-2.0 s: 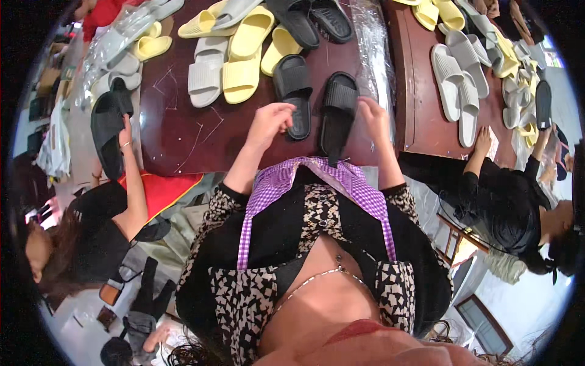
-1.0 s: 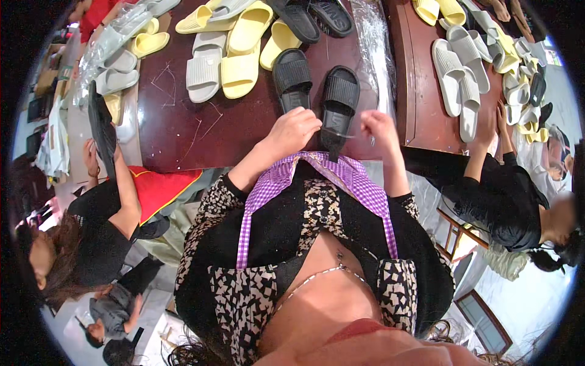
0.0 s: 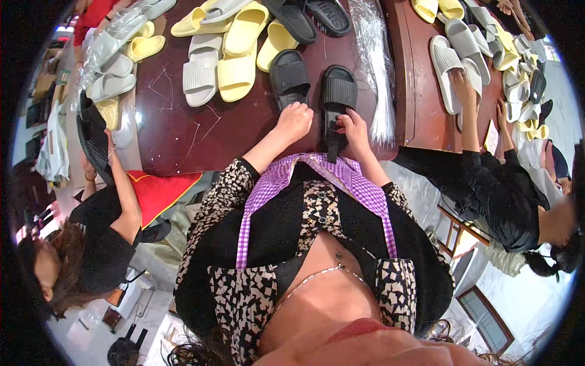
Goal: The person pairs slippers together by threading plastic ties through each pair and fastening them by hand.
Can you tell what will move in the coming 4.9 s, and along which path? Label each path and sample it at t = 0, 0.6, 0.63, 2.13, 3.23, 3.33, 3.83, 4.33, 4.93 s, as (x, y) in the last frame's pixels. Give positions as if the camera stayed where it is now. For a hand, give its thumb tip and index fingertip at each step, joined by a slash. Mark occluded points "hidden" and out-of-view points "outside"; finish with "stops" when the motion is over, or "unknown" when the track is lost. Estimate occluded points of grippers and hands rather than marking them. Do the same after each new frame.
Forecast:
thin clear plastic tie: (325, 113) (330, 117) (330, 117) (339, 106) (310, 73) (307, 73) (312, 67) (319, 84) (316, 87)
left hand: (309, 118)/(306, 119) (314, 125)/(310, 125) (314, 124)/(310, 124) (320, 134)/(318, 133) (318, 107)/(313, 106) (317, 107)/(314, 104) (308, 75)/(308, 68) (316, 90)/(315, 90) (309, 84)/(313, 87)
right hand: (344, 115)/(345, 109) (350, 116)/(350, 109) (352, 115)/(351, 108) (350, 67)/(354, 68) (296, 56)/(298, 57) (296, 56)/(298, 57) (311, 70)/(311, 72) (324, 81)/(323, 84) (320, 87)/(318, 88)

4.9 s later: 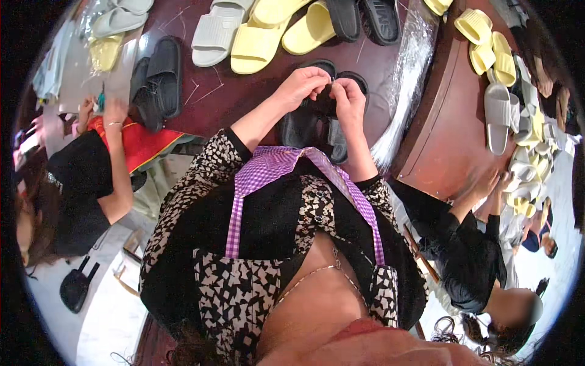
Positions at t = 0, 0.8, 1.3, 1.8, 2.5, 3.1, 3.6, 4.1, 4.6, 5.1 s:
black slide slipper: (303, 110) (303, 110) (303, 110) (303, 110) (303, 110) (312, 104) (314, 99) (351, 94) (448, 119) (454, 125)
black slide slipper: (344, 119) (344, 119) (344, 119) (344, 119) (344, 119) (351, 120) (356, 115) (390, 101) (467, 144) (467, 146)
black slide slipper: (343, 14) (343, 14) (343, 14) (343, 14) (343, 14) (343, 14) (343, 14) (343, 14) (344, 4) (338, 26)
thin clear plastic tie: (331, 82) (335, 86) (336, 87) (336, 87) (336, 88) (338, 68) hidden hidden hidden hidden
left hand: (326, 79)/(329, 83) (330, 86)/(332, 91) (330, 86)/(331, 91) (331, 86)/(332, 91) (332, 90)/(331, 94) (306, 82)/(307, 72) (297, 75)/(297, 67) (320, 37)/(318, 38) (341, 27)/(340, 31) (326, 69)/(330, 67)
right hand: (336, 84)/(334, 85) (340, 91)/(340, 88) (340, 91)/(341, 89) (339, 90)/(341, 89) (338, 92)/(338, 91) (346, 110)/(346, 105) (317, 120)/(320, 108) (367, 106)/(369, 105) (452, 130)/(453, 130) (392, 91)/(394, 84)

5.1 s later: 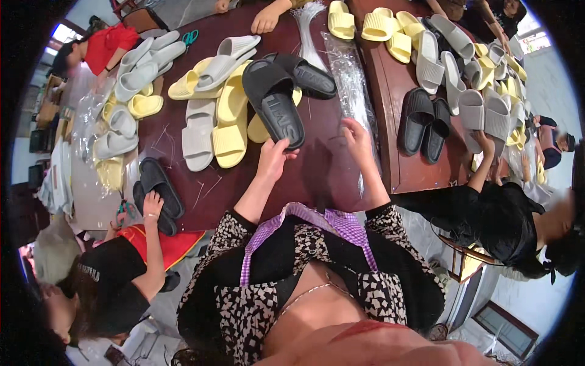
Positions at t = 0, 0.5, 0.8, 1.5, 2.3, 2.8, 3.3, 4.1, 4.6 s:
black slide slipper: (273, 103) (255, 142) (270, 150) (270, 133) (304, 143) (409, 105) (423, 118) (433, 117) (433, 117)
black slide slipper: (306, 77) (298, 104) (294, 107) (298, 130) (324, 155) (425, 105) (438, 129) (491, 147) (491, 147)
yellow slide slipper: (234, 94) (234, 94) (234, 94) (234, 94) (234, 94) (234, 94) (234, 94) (241, 90) (292, 119)
yellow slide slipper: (261, 126) (261, 126) (261, 126) (261, 126) (261, 126) (261, 126) (261, 126) (270, 110) (323, 132)
left hand: (286, 139)/(289, 135) (266, 186)/(270, 180) (272, 192)/(275, 188) (277, 176)/(278, 173) (304, 185)/(300, 180) (291, 180)/(291, 175) (259, 153)/(254, 147) (258, 96)/(256, 91) (304, 123)/(301, 120)
right hand: (347, 129)/(346, 121) (288, 130)/(286, 123) (282, 122)/(282, 115) (302, 132)/(299, 136) (317, 139)/(321, 142) (428, 111)/(430, 107) (414, 130)/(417, 124) (330, 184)/(326, 182) (331, 170)/(328, 163)

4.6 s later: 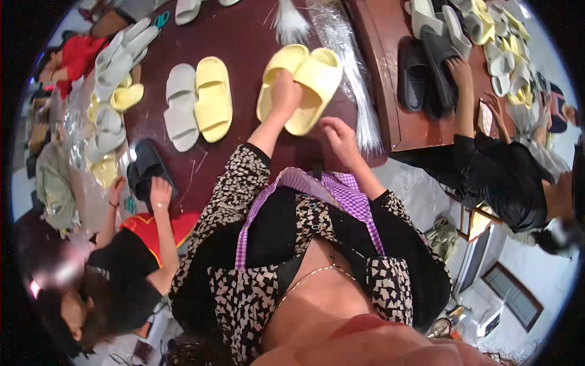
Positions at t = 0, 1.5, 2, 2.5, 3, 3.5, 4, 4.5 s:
yellow slide slipper: (280, 81) (337, 80) (388, 48) stops
yellow slide slipper: (314, 91) (366, 62) (410, 32) stops
yellow slide slipper: (215, 115) (215, 115) (215, 115) (212, 118) (236, 125) (282, 140) (261, 130) (252, 130)
yellow slide slipper: (212, 81) (212, 81) (212, 81) (216, 81) (249, 83) (324, 112) (313, 115) (336, 115)
left hand: (293, 83)/(289, 81) (253, 150)/(252, 147) (228, 140)/(231, 137) (222, 127)/(223, 123) (237, 135)/(237, 129) (263, 142)/(267, 136) (249, 132)/(254, 132) (224, 104)/(231, 105)
right hand: (327, 129)/(323, 122) (353, 68)/(358, 69) (387, 71)/(385, 67) (321, 151)/(315, 147) (321, 143)/(318, 140) (343, 105)/(340, 104) (337, 110)/(333, 109) (357, 88)/(356, 85)

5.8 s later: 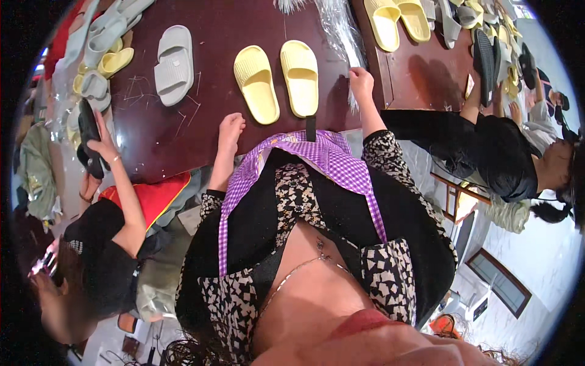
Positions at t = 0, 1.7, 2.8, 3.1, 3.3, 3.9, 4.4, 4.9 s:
thin clear plastic tie: (352, 70) (302, 92) (267, 104) (243, 103) (234, 106) (223, 90) (250, 71) (284, 77)
left hand: (240, 117)/(240, 113) (301, 102)/(304, 97) (263, 101)/(262, 100) (238, 102)/(236, 99) (230, 104)/(227, 100) (228, 94)/(226, 89) (246, 84)/(248, 75) (285, 93)/(289, 81)
right hand: (350, 70)/(351, 68) (301, 82)/(297, 85) (330, 48)/(331, 50) (322, 42)/(322, 43) (328, 43)/(327, 43) (303, 80)/(300, 70) (280, 95)/(275, 93) (295, 73)/(286, 71)

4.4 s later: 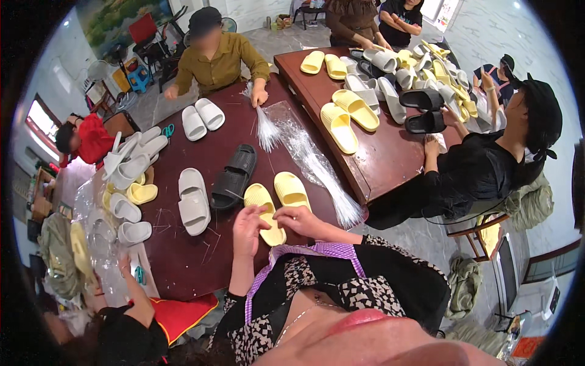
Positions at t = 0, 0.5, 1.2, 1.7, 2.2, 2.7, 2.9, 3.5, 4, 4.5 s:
thin clear plastic tie: (254, 205) (278, 204) (289, 210) (298, 234) (293, 235) (295, 236) (294, 232) (291, 218) (300, 237) (300, 237)
left hand: (253, 214)/(254, 208) (283, 216)/(284, 207) (283, 223)/(283, 221) (292, 239)/(291, 240) (284, 243)/(283, 244) (286, 242)/(284, 244) (288, 238)/(283, 240) (287, 230)/(284, 229) (290, 239)/(288, 238) (287, 239)/(285, 238)
right hand: (279, 219)/(276, 218) (284, 199)/(278, 199) (297, 198)/(294, 200) (308, 232)/(310, 238) (301, 227)/(301, 232) (302, 227)/(301, 231) (300, 227)/(302, 232) (298, 208)/(297, 214) (311, 231)/(310, 235) (314, 229)/(312, 232)

